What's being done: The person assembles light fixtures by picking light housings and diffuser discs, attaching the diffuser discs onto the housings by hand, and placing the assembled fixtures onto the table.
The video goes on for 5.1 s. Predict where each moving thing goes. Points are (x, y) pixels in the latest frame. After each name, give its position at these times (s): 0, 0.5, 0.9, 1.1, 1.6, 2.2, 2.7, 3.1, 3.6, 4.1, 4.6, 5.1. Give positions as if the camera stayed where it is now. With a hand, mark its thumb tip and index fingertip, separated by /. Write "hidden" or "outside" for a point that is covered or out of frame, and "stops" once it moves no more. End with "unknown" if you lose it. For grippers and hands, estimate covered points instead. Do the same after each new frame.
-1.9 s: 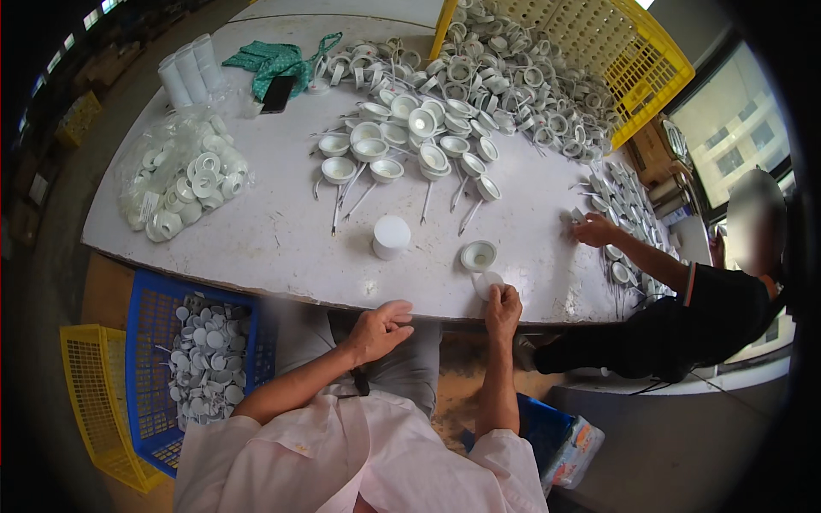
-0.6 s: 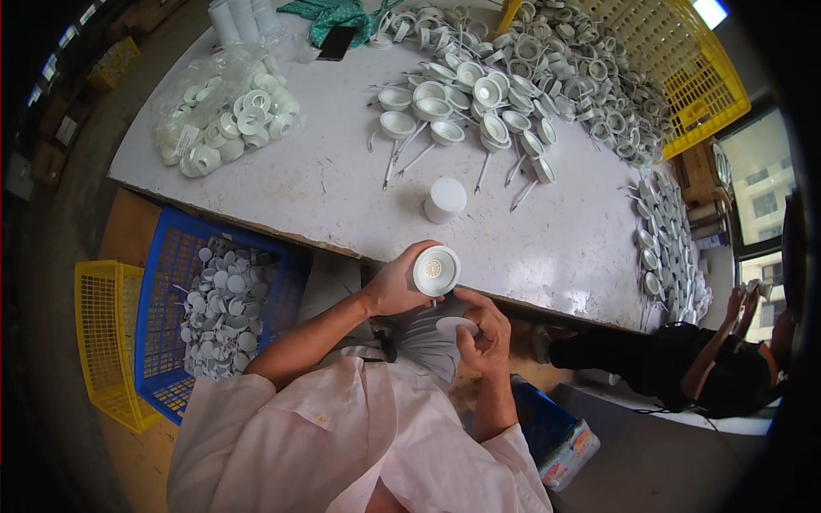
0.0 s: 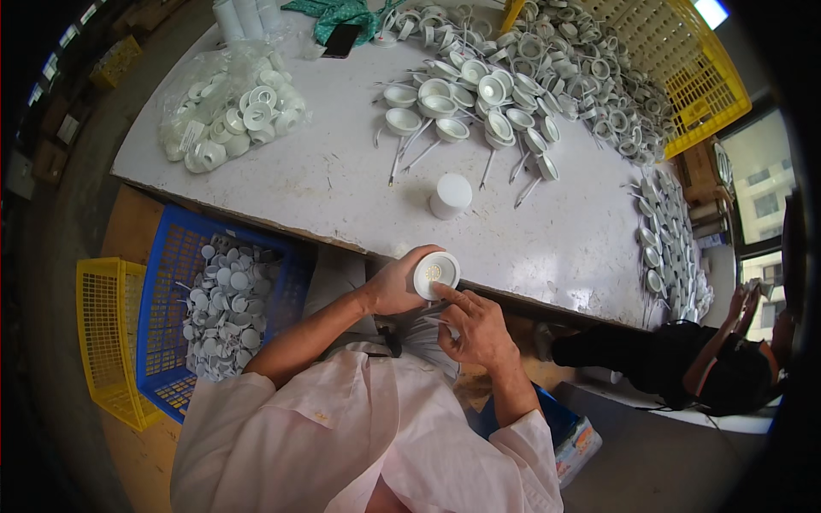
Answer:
white light housing with wire: (436, 274) (430, 274) (423, 274) (420, 273) (419, 273) (418, 276) (415, 276) (418, 277) (275, 269) hidden hidden hidden
white diffuser disc: (449, 328) (480, 291) (469, 295) (468, 297) (466, 295) (418, 275) (414, 274) (419, 276) (275, 268) hidden hidden hidden
white light housing with wire: hidden hidden hidden hidden hidden (616, 248) (616, 248) (616, 248) (621, 251) (610, 245) (506, 243) (411, 258)
left hand: (433, 307)/(441, 249) (429, 290)/(437, 252) (420, 268)/(429, 252) (418, 266)/(426, 252) (416, 267)/(424, 252) (420, 279)/(424, 253) (416, 278)/(419, 252) (420, 278)/(424, 254) (274, 279)/(270, 258) (198, 326)/(194, 323) (411, 288)/(412, 244) (424, 279)/(417, 227)
right hand: (449, 326)/(451, 320) (486, 294)/(487, 294) (475, 298)/(477, 297) (474, 300)/(474, 300) (471, 298)/(469, 296) (432, 278)/(434, 263) (425, 274)/(428, 261) (428, 276)/(431, 269) (598, 249)/(624, 254) (600, 244)/(627, 246) (490, 262)/(530, 223) (430, 287)/(448, 235)

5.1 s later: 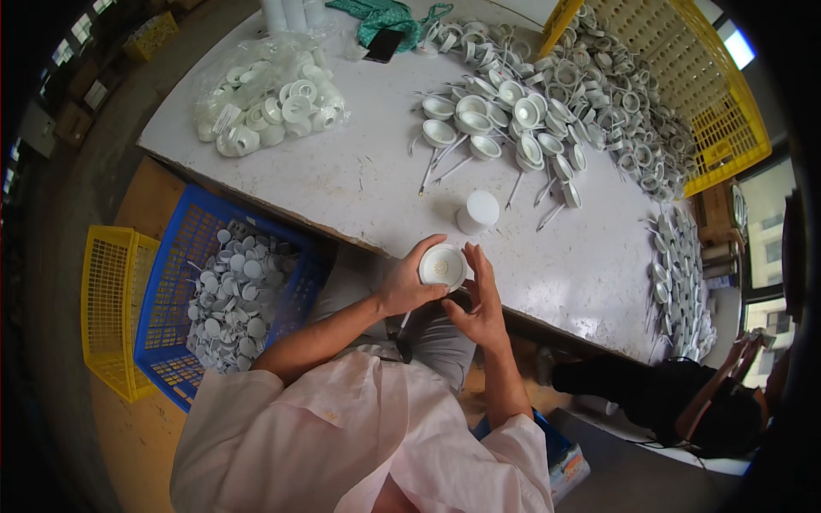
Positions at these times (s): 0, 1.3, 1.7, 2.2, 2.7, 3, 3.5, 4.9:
white light housing with wire: (443, 268) (441, 275) (438, 273) (427, 273) (428, 271) (429, 258) (433, 265) (428, 268)
white diffuser disc: (482, 208) (482, 208) (482, 208) (484, 206) (502, 223) (474, 252) (431, 261) (428, 269)
left hand: (445, 290)/(444, 238) (431, 279)/(444, 251) (441, 294)/(444, 251) (433, 304)/(430, 246) (431, 296)/(430, 247) (434, 282)/(430, 235) (436, 280)/(430, 240) (427, 268)/(429, 248)
right hand: (449, 298)/(474, 250) (455, 270)/(460, 267) (454, 271)/(460, 265) (491, 212)/(496, 228) (512, 229)/(505, 239) (487, 257)/(481, 260) (448, 268)/(452, 269) (442, 268)/(450, 275)

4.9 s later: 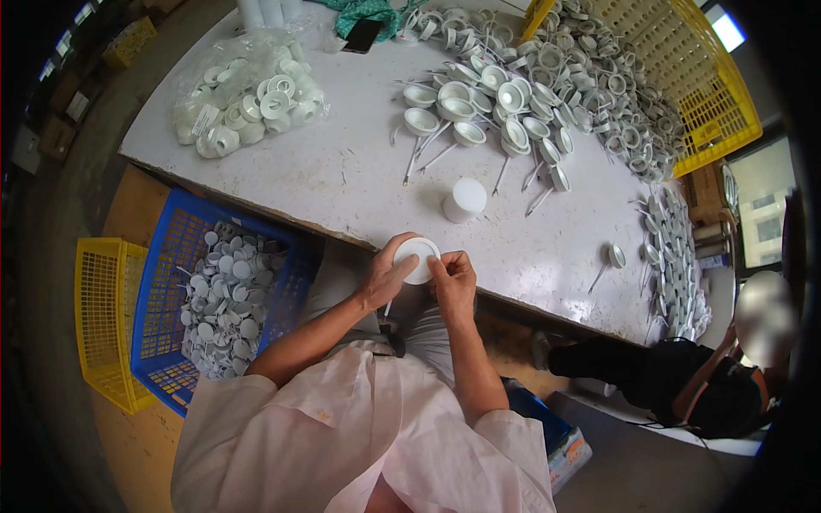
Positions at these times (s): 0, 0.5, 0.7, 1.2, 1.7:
white light housing with wire: (416, 260) (417, 262) (342, 244) (234, 294) hidden
white diffuser disc: (416, 260) (418, 262) (342, 244) (234, 293) hidden
white light housing with wire: (616, 256) (616, 256) (616, 256) (616, 256) (545, 252)
left hand: (415, 260)/(416, 239) (419, 266)/(417, 241) (339, 243)/(338, 224) (235, 296)/(230, 287) (265, 284)/(270, 284)
right hand: (430, 259)/(439, 265) (432, 256)/(443, 264) (507, 249)/(513, 249) (595, 283)/(597, 287) (537, 300)/(542, 297)

